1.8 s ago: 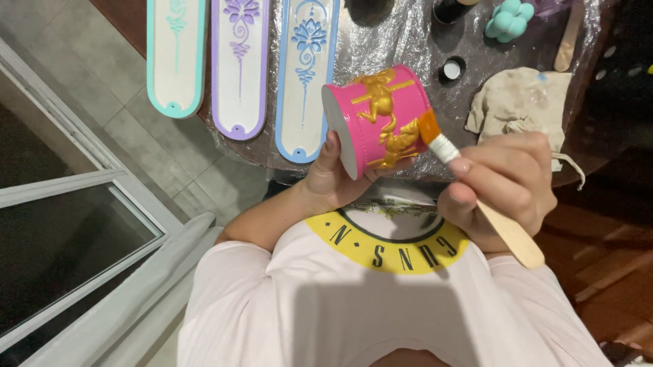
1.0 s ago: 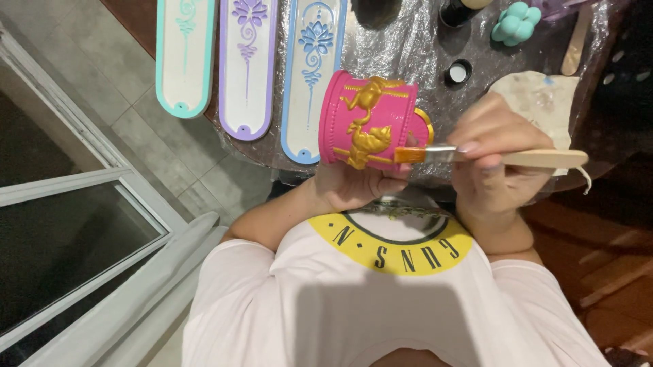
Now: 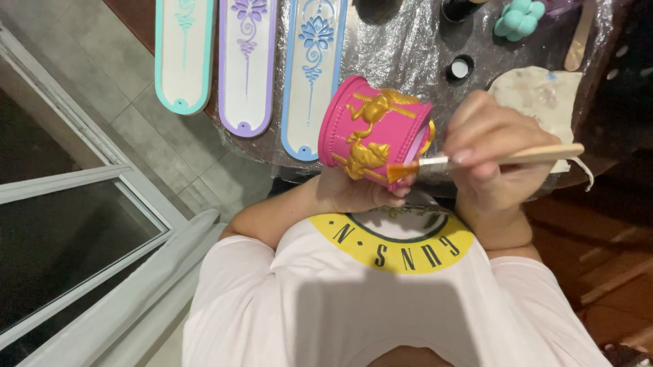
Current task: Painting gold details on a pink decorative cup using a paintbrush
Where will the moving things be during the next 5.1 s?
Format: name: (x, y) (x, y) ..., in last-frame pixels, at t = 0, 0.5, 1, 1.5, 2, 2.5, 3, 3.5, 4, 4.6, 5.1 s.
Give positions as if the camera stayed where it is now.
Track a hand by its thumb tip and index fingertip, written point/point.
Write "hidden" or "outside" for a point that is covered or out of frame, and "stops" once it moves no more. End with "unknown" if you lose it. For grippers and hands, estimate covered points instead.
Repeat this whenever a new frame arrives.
pink cup with gold horses: (374, 133) (361, 130) (359, 130) (361, 131) (357, 131) (352, 130) (353, 129) (347, 124) (349, 126) (357, 132) (366, 121)
wooden paintbrush with orange bristles: (486, 160) (466, 165) (474, 167) (444, 184) (442, 218) (455, 140) (425, 183) (491, 199) (465, 201) (477, 198) (486, 215)
left hand: (372, 140)/(418, 160) (351, 150)/(411, 139) (347, 153)/(406, 135) (352, 155)/(406, 141) (354, 156)/(400, 136) (345, 154)/(401, 139) (341, 165)/(395, 142) (352, 134)/(403, 133) (344, 155)/(397, 135) (352, 144)/(404, 144) (322, 138)/(390, 116)
right hand: (487, 162)/(468, 151) (476, 180)/(454, 149) (474, 187)/(473, 161) (434, 197)/(438, 173) (437, 231)/(435, 206) (446, 157)/(450, 142) (411, 208)/(416, 182) (489, 229)/(480, 191) (470, 212)/(451, 188) (482, 204)/(461, 188) (498, 231)/(480, 201)

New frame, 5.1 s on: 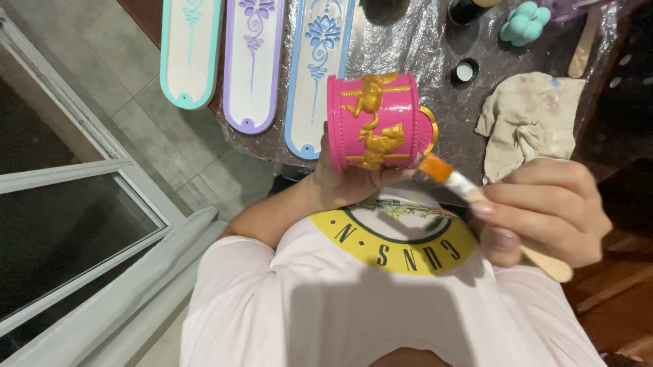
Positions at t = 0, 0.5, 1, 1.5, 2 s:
pink cup with gold horses: (373, 121) (394, 144) (432, 158) (447, 167) (426, 161)
wooden paintbrush with orange bristles: (495, 217) (495, 89) (482, 74) (492, 83) (521, 119)
left hand: (330, 137)/(397, 116) (371, 152)/(355, 97) (389, 183)/(400, 154) (409, 192)/(427, 190) (395, 193)/(396, 111)
right hand: (507, 233)/(489, 203) (431, 197)/(478, 99) (461, 137)/(458, 95) (477, 125)/(468, 102) (440, 192)/(489, 126)

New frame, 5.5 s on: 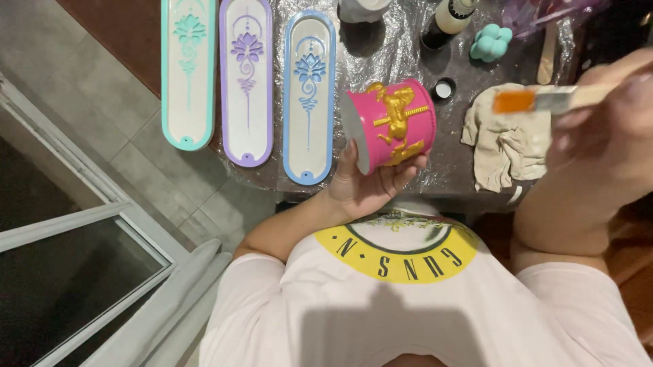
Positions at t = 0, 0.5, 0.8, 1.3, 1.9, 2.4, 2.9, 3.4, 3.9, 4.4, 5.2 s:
pink cup with gold horses: (389, 125) (390, 137) (389, 136) (385, 130) (382, 129) (375, 136) (379, 145) (382, 149) (385, 138) (386, 147) (387, 141)
wooden paintbrush with orange bristles: (595, 95) (536, 146) (535, 158) (516, 171) (551, 163) (554, 175) (544, 155) (566, 126) (507, 193) (485, 224) (483, 231)
left hand: (349, 144)/(412, 136) (351, 163)/(402, 134) (348, 160)/(402, 133) (348, 154)/(404, 134) (343, 153)/(400, 134) (338, 161)/(387, 129) (348, 174)/(384, 116) (350, 175)/(386, 120) (360, 170)/(380, 122) (360, 183)/(378, 122) (357, 180)/(391, 137)
right hand: (627, 79)/(594, 90) (521, 138)/(562, 135) (523, 148)/(563, 154) (504, 168)/(543, 168) (541, 150)/(580, 163) (539, 159)/(582, 175) (522, 141)/(566, 146) (559, 111)/(585, 121) (490, 180)/(528, 185) (453, 215)/(497, 223) (476, 236)/(517, 246)

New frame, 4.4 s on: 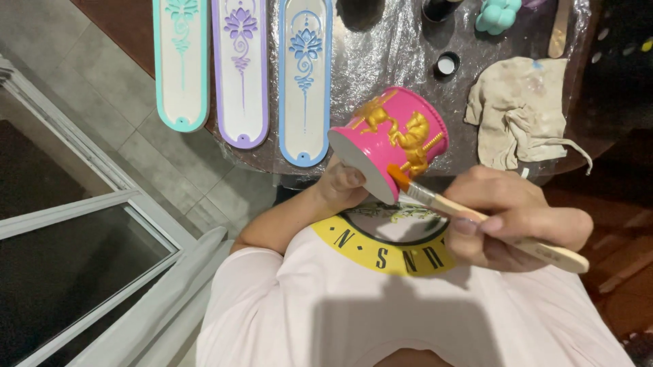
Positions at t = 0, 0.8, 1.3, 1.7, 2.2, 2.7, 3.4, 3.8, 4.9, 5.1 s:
pink cup with gold horses: (389, 142) (390, 136) (380, 124) (381, 117) (380, 115) (363, 116) (377, 121) (379, 123) (385, 141) (412, 141)
wooden paintbrush with orange bristles: (485, 223) (482, 231) (479, 235) (432, 187) (437, 199) (416, 223) (423, 230) (436, 221) (476, 230) (495, 223)
left hand: (362, 179)/(381, 116) (359, 176)/(394, 132) (343, 157)/(389, 109) (348, 149)/(390, 115) (344, 146)/(389, 111) (316, 139)/(386, 115) (340, 156)/(400, 121) (342, 159)/(397, 120) (359, 183)/(375, 122) (387, 180)/(403, 132)
right hand: (452, 214)/(497, 223) (474, 236)/(517, 248) (456, 224)/(505, 244) (436, 211)/(438, 185) (437, 226)/(441, 201) (421, 243)/(413, 225) (436, 253)/(427, 223) (440, 242)/(435, 218) (499, 255)/(477, 222) (522, 246)/(505, 217)

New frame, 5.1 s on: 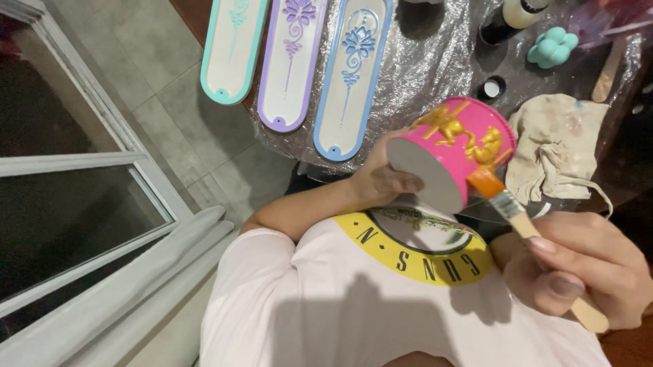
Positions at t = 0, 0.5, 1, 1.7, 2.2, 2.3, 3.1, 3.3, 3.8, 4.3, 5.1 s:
pink cup with gold horses: (451, 153) (458, 137) (433, 132) (432, 134) (429, 132) (428, 132) (421, 146) (415, 150) (417, 158) (409, 145) (408, 138)
wooden paintbrush with orange bristles: (538, 249) (531, 246) (519, 242) (485, 237) (501, 237) (507, 236) (509, 256) (527, 246) (548, 249) (520, 243) (516, 231)
left hand: (420, 187)/(441, 142) (422, 169)/(439, 128) (396, 157)/(441, 124) (395, 161)/(440, 122) (391, 158)/(437, 125) (390, 159)/(434, 120) (386, 179)/(417, 117) (385, 186)/(416, 125) (386, 189)/(408, 128) (373, 169)/(422, 136) (367, 166)/(424, 122)
right hand: (568, 276)/(546, 244) (563, 277)/(536, 247) (551, 267)/(525, 245) (502, 257)/(486, 232) (530, 263)/(507, 236) (542, 257)/(516, 234) (558, 270)/(522, 250) (569, 254)/(522, 237) (593, 264)/(542, 236) (556, 246)/(512, 231) (546, 247)/(512, 221)

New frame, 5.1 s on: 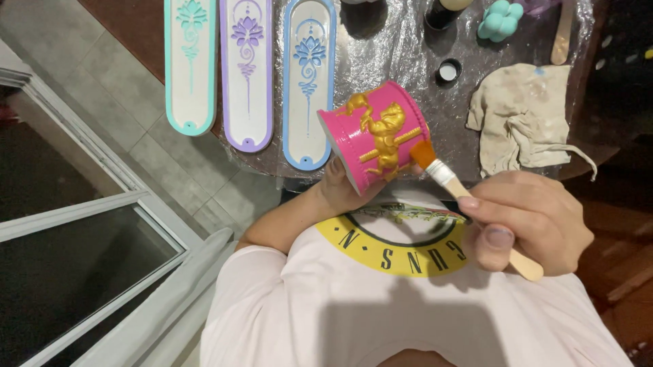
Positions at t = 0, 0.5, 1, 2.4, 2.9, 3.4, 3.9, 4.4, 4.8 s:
pink cup with gold horses: (374, 136) (371, 117) (370, 104) (363, 111) (369, 116) (368, 114) (368, 107) (370, 110) (372, 111)
wooden paintbrush with orange bristles: (475, 211) (451, 194) (439, 178) (450, 196) (461, 190) (426, 207) (419, 212) (412, 213) (417, 217)
left hand: (337, 170)/(390, 118) (333, 147)/(397, 113) (321, 130)/(393, 119) (337, 150)/(399, 112) (342, 158)/(387, 104) (335, 151)/(383, 109) (322, 137)/(400, 110) (327, 142)/(400, 114) (327, 141)/(400, 114)
right hand: (503, 223)/(473, 202) (457, 217)/(450, 190) (439, 195)/(433, 175) (470, 206)/(450, 192) (486, 205)/(467, 189) (428, 220)/(417, 206) (424, 237)/(414, 216) (419, 236)/(403, 215) (429, 243)/(413, 222)

